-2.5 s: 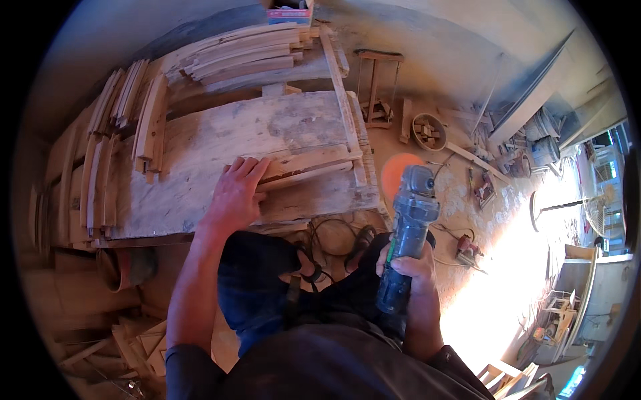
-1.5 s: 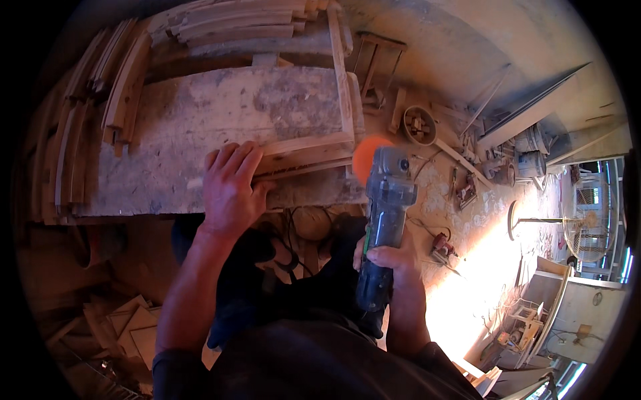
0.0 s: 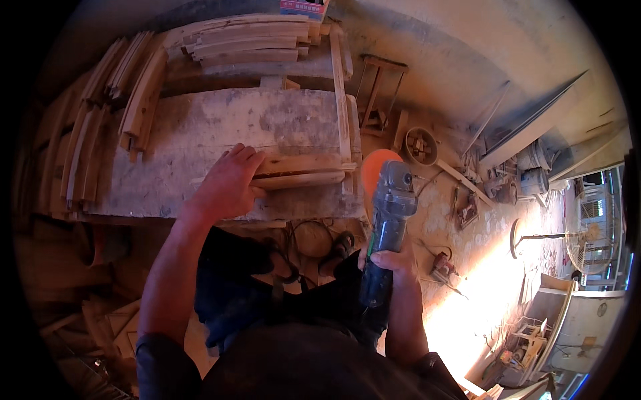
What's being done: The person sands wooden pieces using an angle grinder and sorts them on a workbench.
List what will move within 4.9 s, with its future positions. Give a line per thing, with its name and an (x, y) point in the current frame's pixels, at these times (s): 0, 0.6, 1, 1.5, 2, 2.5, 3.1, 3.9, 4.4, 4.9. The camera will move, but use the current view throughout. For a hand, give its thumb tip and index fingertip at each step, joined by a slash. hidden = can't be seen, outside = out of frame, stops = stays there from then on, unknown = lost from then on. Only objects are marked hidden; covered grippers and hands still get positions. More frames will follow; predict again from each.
angle grinder with orange disc: (389, 222) (384, 220) (395, 230) (383, 222) (387, 222) (378, 209) (395, 225) (388, 240) (387, 238) (379, 227)
pair of tenoned wooden pieces with dark knot: (282, 173) (281, 171) (277, 152) (286, 165) (288, 167) (283, 160) (252, 135) (273, 161) (279, 164) (286, 169)
left hand: (256, 193)/(261, 157) (258, 191)/(262, 154) (264, 169)/(271, 142) (282, 175)/(286, 149) (279, 180)/(282, 152) (276, 182)/(278, 146) (254, 137)/(251, 139) (263, 167)/(270, 146) (284, 171)/(287, 146) (292, 176)/(295, 151)
right hand: (376, 257)/(371, 231) (374, 255)/(370, 227) (382, 265)/(379, 236) (371, 253)/(366, 232) (377, 255)/(370, 236) (365, 243)/(362, 221) (381, 256)/(378, 228) (372, 274)/(371, 245) (372, 274)/(366, 252) (363, 262)/(361, 235)

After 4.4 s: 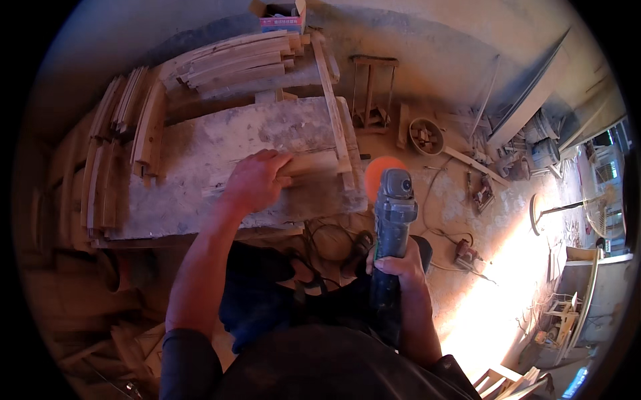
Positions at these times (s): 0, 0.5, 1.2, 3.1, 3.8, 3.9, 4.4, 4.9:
angle grinder with orange disc: (393, 226) (383, 216) (381, 217) (404, 215) (385, 209) (386, 204) (394, 222) (388, 229)
pair of tenoned wooden pieces with dark knot: (282, 171) (289, 175) (287, 177) (230, 132) (161, 156) stops
pair of tenoned wooden pieces: (104, 187) (104, 187) (104, 187) (104, 187) (104, 187) (101, 179) (97, 185) (251, 218)
left hand: (288, 177)/(287, 153) (295, 181)/(296, 157) (297, 182)/(297, 157) (234, 162)/(225, 137) (115, 185)/(98, 183) (115, 190)/(98, 189) (103, 195)/(99, 201) (235, 237)/(236, 212)
right hand: (382, 263)/(375, 243) (372, 252)/(369, 227) (375, 253)/(365, 233) (398, 244)/(395, 216) (361, 234)/(370, 206) (359, 232)/(368, 204) (387, 250)/(387, 219) (382, 264)/(375, 234)

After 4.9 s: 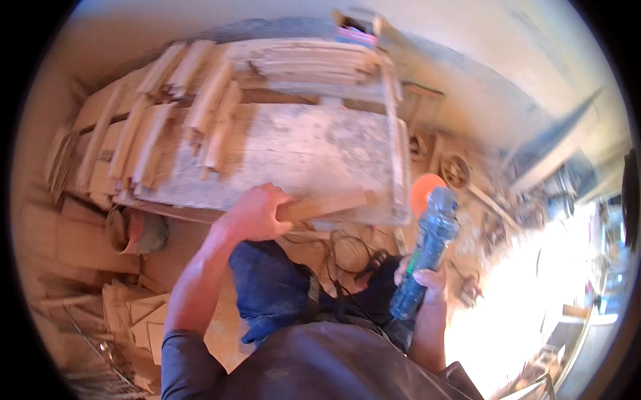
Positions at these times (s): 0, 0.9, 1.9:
pair of tenoned wooden pieces: (306, 209) (348, 192) (351, 183)
left hand: (285, 223)/(291, 200) (343, 203)/(346, 179) (348, 200)/(348, 169)

